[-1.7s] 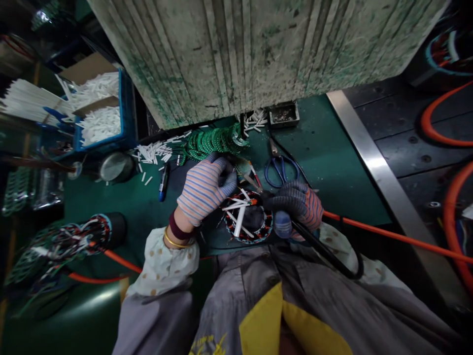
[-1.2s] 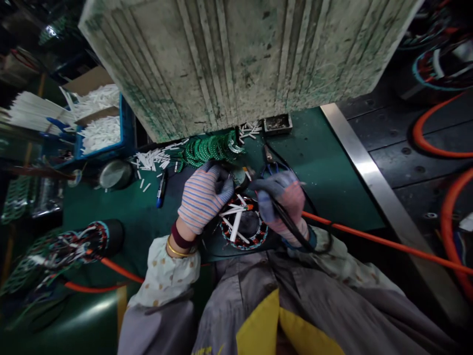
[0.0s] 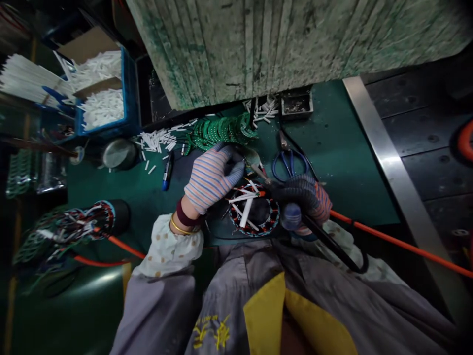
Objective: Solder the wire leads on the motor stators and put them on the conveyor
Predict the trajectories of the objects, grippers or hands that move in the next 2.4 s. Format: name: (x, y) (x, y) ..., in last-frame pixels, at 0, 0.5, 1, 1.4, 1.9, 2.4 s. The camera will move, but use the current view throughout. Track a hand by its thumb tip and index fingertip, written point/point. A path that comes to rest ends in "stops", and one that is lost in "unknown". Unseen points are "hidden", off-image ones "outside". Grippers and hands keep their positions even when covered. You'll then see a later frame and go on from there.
black corded soldering iron: (297, 206) (295, 204) (291, 196) (293, 200) (297, 156) (299, 126)

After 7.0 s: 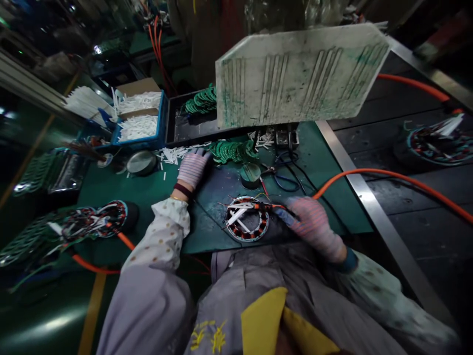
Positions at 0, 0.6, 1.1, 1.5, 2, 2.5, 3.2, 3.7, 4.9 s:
motor stator with orange cable: (248, 218) (249, 217) (250, 219) (253, 222) (251, 219) (249, 219) (253, 219) (249, 220) (258, 220)
left hand: (201, 159)/(209, 155) (236, 166)/(255, 163) (253, 201)/(244, 196) (260, 204)/(242, 208) (248, 191)/(241, 196) unknown

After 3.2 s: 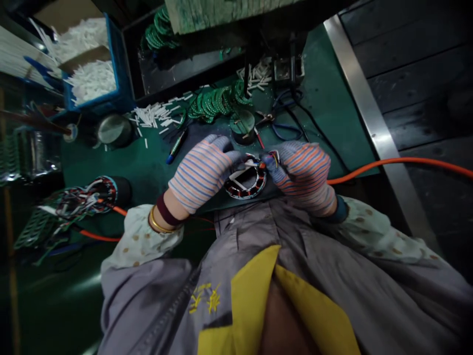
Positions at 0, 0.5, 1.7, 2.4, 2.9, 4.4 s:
motor stator with orange cable: (245, 177) (243, 179) (249, 177) (250, 176) (251, 177) (250, 169)
short white insulating sleeve: hidden hidden (214, 112) (229, 125) (237, 128) hidden
left hand: (238, 164)/(243, 157) (234, 137)/(228, 157) (227, 98)/(231, 107) (238, 121)/(233, 123) (251, 113)/(234, 128) (235, 145)/(239, 146)
right hand: (258, 156)/(260, 162) (285, 160)/(276, 146) (242, 133)/(247, 142) (233, 134)/(239, 144) (232, 143)/(241, 150) (259, 157)/(254, 155)

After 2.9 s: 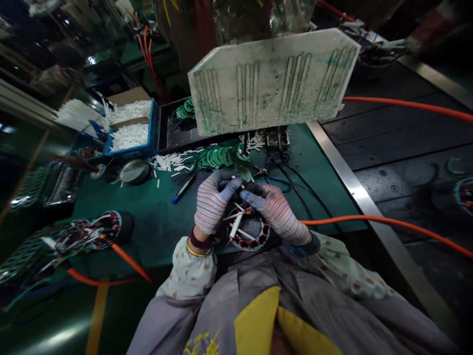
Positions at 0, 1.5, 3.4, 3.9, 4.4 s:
motor stator with orange cable: (248, 227) (248, 217) stops
black corded soldering iron: (280, 139) (280, 139) (292, 170) (274, 203) hidden
left hand: (250, 175)/(237, 181) (236, 193)/(240, 194) (246, 189)/(239, 191) (246, 187)/(244, 187) (241, 186)/(238, 184)
right hand: (234, 195)/(242, 199) (258, 204)/(254, 201) (277, 160)/(273, 160) (256, 191)/(249, 181) unknown

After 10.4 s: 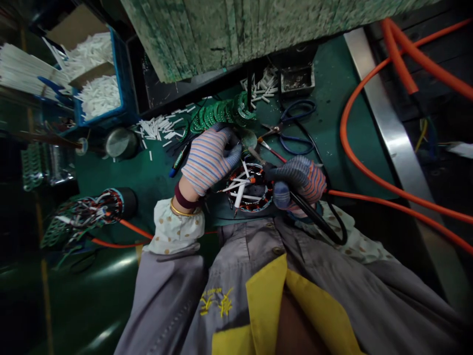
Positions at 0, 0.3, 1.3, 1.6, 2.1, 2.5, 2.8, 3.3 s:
black corded soldering iron: (288, 188) (289, 188) (290, 186) (289, 185) (351, 133) (322, 96) (303, 73) (303, 73)
blue-handled scissors: (287, 128) (287, 128) (287, 128) (287, 128) (287, 128) (287, 128) (301, 144) (266, 170)
left hand: (236, 147)/(233, 148) (236, 147)/(232, 148) (232, 145)/(233, 142) (234, 145)/(233, 140) (236, 142)/(233, 138) (236, 143)/(232, 143) (240, 149)/(232, 148) (241, 146)/(235, 150)
right hand: (271, 183)/(261, 179) (263, 185)/(255, 177) (267, 183)/(257, 176) (266, 182)/(257, 175) (320, 129)/(299, 116) unknown

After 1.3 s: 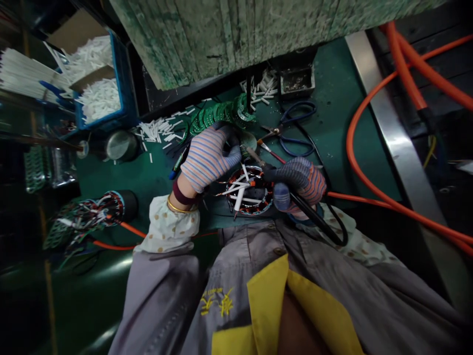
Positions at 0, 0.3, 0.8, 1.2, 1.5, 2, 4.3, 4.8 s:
motor stator with orange cable: (250, 191) (249, 191) (250, 190) (250, 190) (250, 192) (249, 193) outside hidden
black corded soldering iron: (289, 191) (289, 190) (351, 136) (321, 99) (302, 75) stops
blue-handled scissors: (287, 130) (287, 130) (287, 130) (287, 130) (298, 144) (271, 167) (293, 125) (293, 125)
left hand: (232, 147)/(232, 144) (233, 147)/(233, 142) (235, 144)/(232, 141) (236, 146)/(232, 145) (240, 152)/(231, 152) (241, 149)/(234, 153) (176, 156)/(169, 144) (169, 154)/(165, 144)
right hand: (267, 186)/(257, 178) (266, 186)/(257, 178) (320, 132)/(299, 118) unknown

